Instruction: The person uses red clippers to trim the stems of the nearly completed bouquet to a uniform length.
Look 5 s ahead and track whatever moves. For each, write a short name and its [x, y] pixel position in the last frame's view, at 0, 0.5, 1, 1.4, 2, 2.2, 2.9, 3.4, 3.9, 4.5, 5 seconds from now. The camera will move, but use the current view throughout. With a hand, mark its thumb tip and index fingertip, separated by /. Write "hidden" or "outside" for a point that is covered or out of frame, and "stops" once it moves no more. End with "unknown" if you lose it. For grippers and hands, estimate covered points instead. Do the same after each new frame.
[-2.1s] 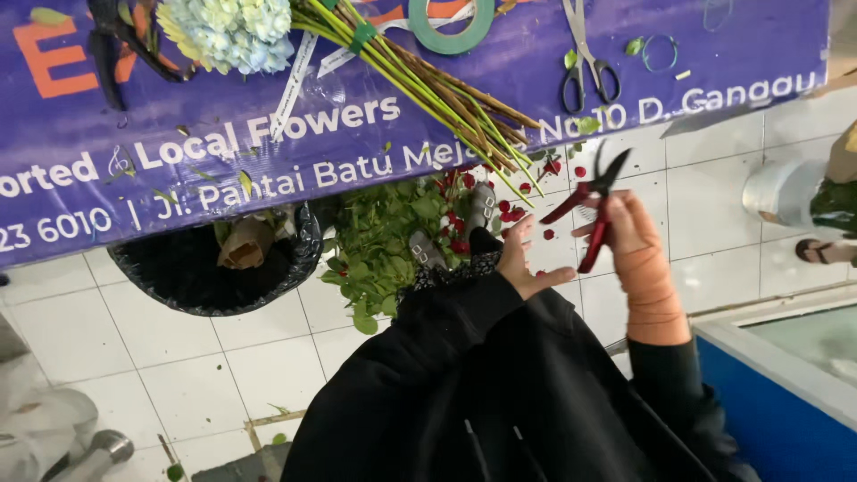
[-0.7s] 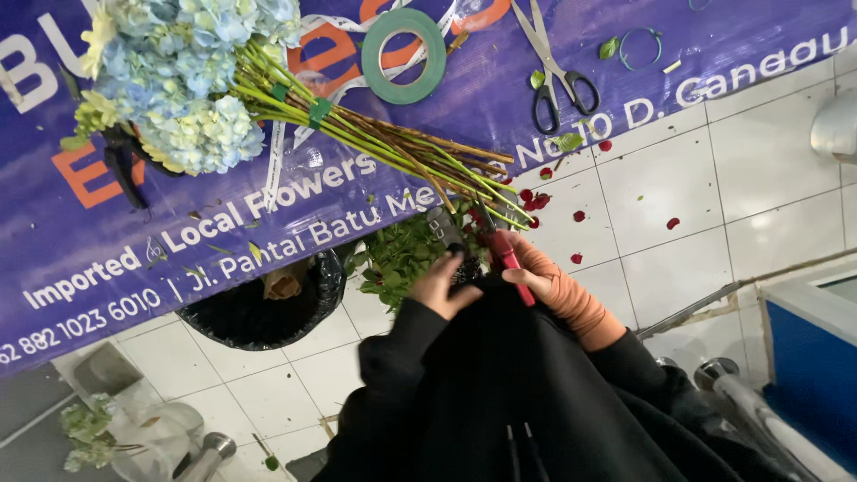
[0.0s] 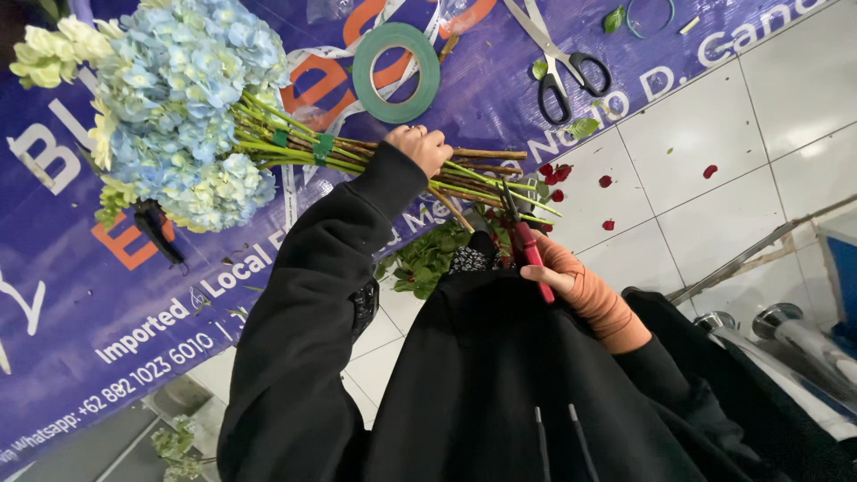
red-handled clippers: [526, 241] [499, 245] [483, 220] [478, 219] [473, 214] [472, 215] [469, 212] [493, 227] [467, 253] [460, 236] [461, 236]
left hand: [443, 173]/[445, 160] [451, 177]/[442, 167] [440, 172]/[423, 166] [447, 169]/[429, 160] [440, 164]/[430, 162] [440, 164]/[431, 162] [437, 167]/[430, 165] [403, 143]/[405, 131] [414, 188]/[405, 171] [463, 273]/[460, 246] [468, 266]/[475, 239]
right hand: [522, 275]/[510, 236] [495, 280]/[486, 240] [478, 253]/[475, 219] [472, 253]/[471, 219] [467, 252]/[469, 216] [465, 252]/[469, 218] [462, 251]/[469, 213] [488, 267]/[488, 228] [471, 298]/[477, 243] [444, 276]/[454, 234] [448, 275]/[456, 242]

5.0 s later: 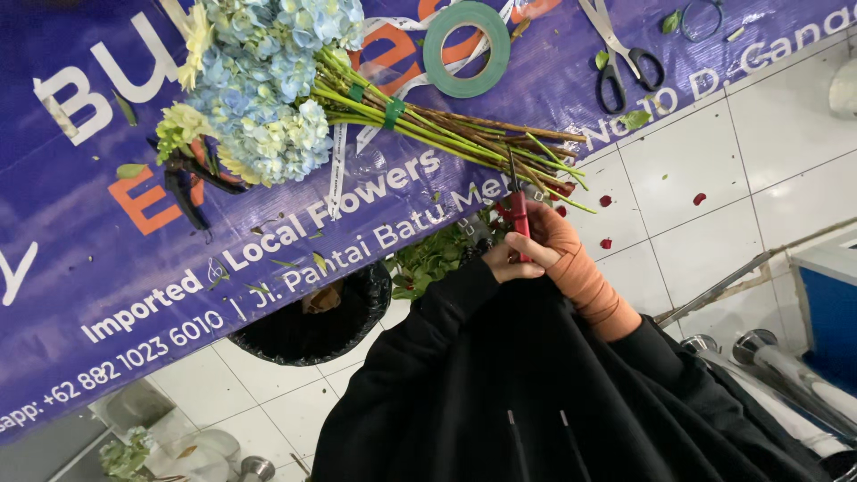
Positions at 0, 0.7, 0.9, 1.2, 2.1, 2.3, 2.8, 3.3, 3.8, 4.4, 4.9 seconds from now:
red-handled clippers: [518, 212] [517, 208] [516, 207] [517, 211] [518, 209] [531, 219] [534, 179] [528, 167] [527, 168] [527, 220] [515, 219]
left hand: [521, 243]/[524, 220] [540, 241]/[553, 221] [541, 245]/[557, 225] [532, 254]/[552, 236] [544, 277]/[551, 248] [566, 297]/[571, 269] [571, 227]/[549, 206] [540, 188]/[587, 196] [562, 215]/[560, 207] [539, 258]/[557, 244] [548, 267]/[544, 234]
right hand: [510, 244]/[516, 215] [508, 240]/[516, 211] [509, 240]/[517, 212] [507, 248]/[515, 218] [506, 244]/[521, 219] [517, 256]/[531, 222] [531, 200]/[527, 194] [520, 190]/[523, 186] [524, 192]/[527, 182] [526, 251]/[525, 229] [508, 246]/[510, 227]

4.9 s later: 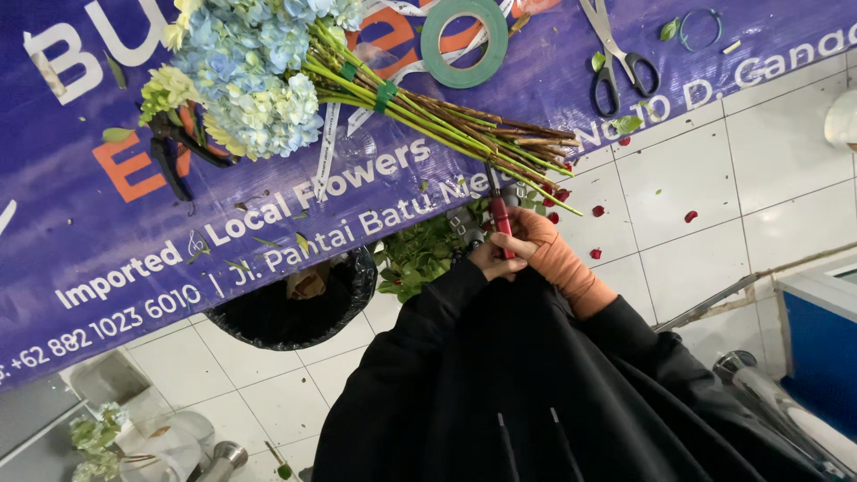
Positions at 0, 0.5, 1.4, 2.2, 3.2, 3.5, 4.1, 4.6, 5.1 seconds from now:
red-handled clippers: [501, 216] [497, 216] [498, 206] [500, 217] [500, 198] [497, 219] [494, 208] stops
left hand: [529, 266]/[530, 234] [524, 279]/[529, 274] [500, 257]/[528, 243] [524, 280]/[512, 270] [526, 253]/[519, 240] [522, 279]/[513, 260] [520, 265]/[511, 251] [517, 273]/[509, 258] [512, 265]/[511, 263]

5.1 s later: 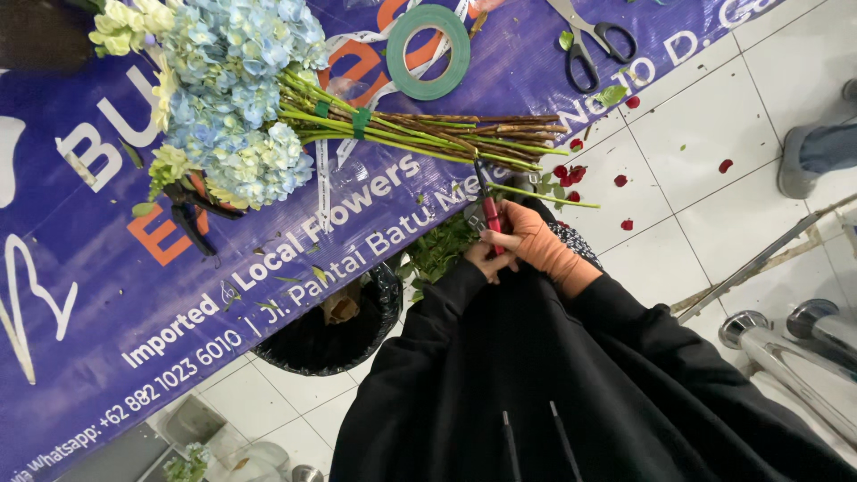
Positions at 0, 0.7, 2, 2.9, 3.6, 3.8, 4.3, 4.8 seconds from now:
left hand: [521, 261]/[522, 258] [530, 259]/[519, 244] [528, 258]/[519, 235] [522, 256]/[528, 237] [467, 178]/[448, 163] [473, 150]/[450, 152] [473, 144]/[450, 146] [471, 159]/[451, 163]
right hand: [483, 238]/[492, 224] [482, 235]/[491, 220] [483, 230]/[489, 211] [490, 233]/[495, 217] [500, 244]/[501, 222] [495, 238]/[499, 215] stops

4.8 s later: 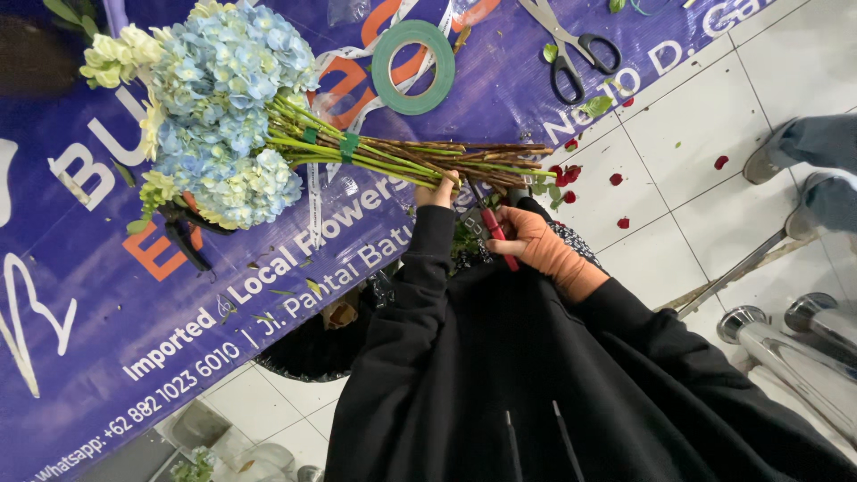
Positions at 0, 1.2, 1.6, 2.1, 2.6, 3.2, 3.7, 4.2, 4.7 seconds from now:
red-handled clippers: [491, 224] [486, 224] [483, 219] [502, 231] [516, 224] [490, 216] [480, 213] [481, 211] [510, 225]
left hand: [460, 167]/[441, 171] [479, 218]/[485, 239] [522, 249]/[495, 240] [464, 206]/[434, 205] [463, 172]/[442, 164] [462, 176]/[442, 177] [507, 238]/[494, 235] [521, 247]/[506, 250] [485, 232]/[487, 237]
right hand: [482, 251]/[488, 232] [474, 245]/[478, 227] [479, 246]/[483, 231] [493, 260]/[490, 239] [507, 251]/[509, 235] [480, 239]/[483, 225] [468, 233]/[473, 218] [470, 232]/[480, 226] [501, 254]/[498, 236]

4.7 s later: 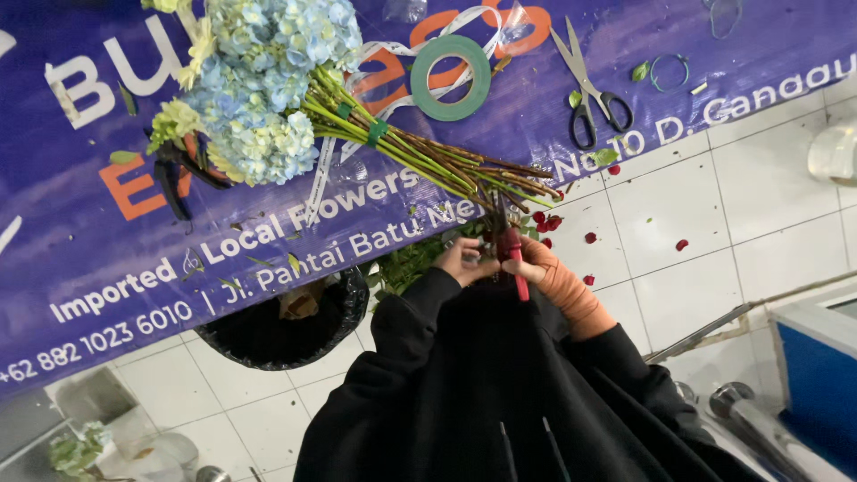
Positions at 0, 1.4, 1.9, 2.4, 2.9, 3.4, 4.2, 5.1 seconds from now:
red-handled clippers: [510, 245] [492, 218] [485, 216] [486, 216] [499, 209] [512, 187] [495, 187] [501, 222]
left hand: [480, 250]/[480, 256] [487, 232]/[445, 210] [484, 255]/[473, 242] [500, 272]/[497, 267] [528, 261]/[520, 256] [531, 206]/[554, 206] [518, 216]/[525, 226] [530, 277]/[516, 273]
right hand: [496, 270]/[496, 253] [480, 243]/[485, 227] [472, 242]/[477, 225] [471, 241]/[477, 226] [490, 236]/[488, 229] [526, 205]/[497, 192] [499, 217]/[484, 199] [495, 239]/[490, 240]

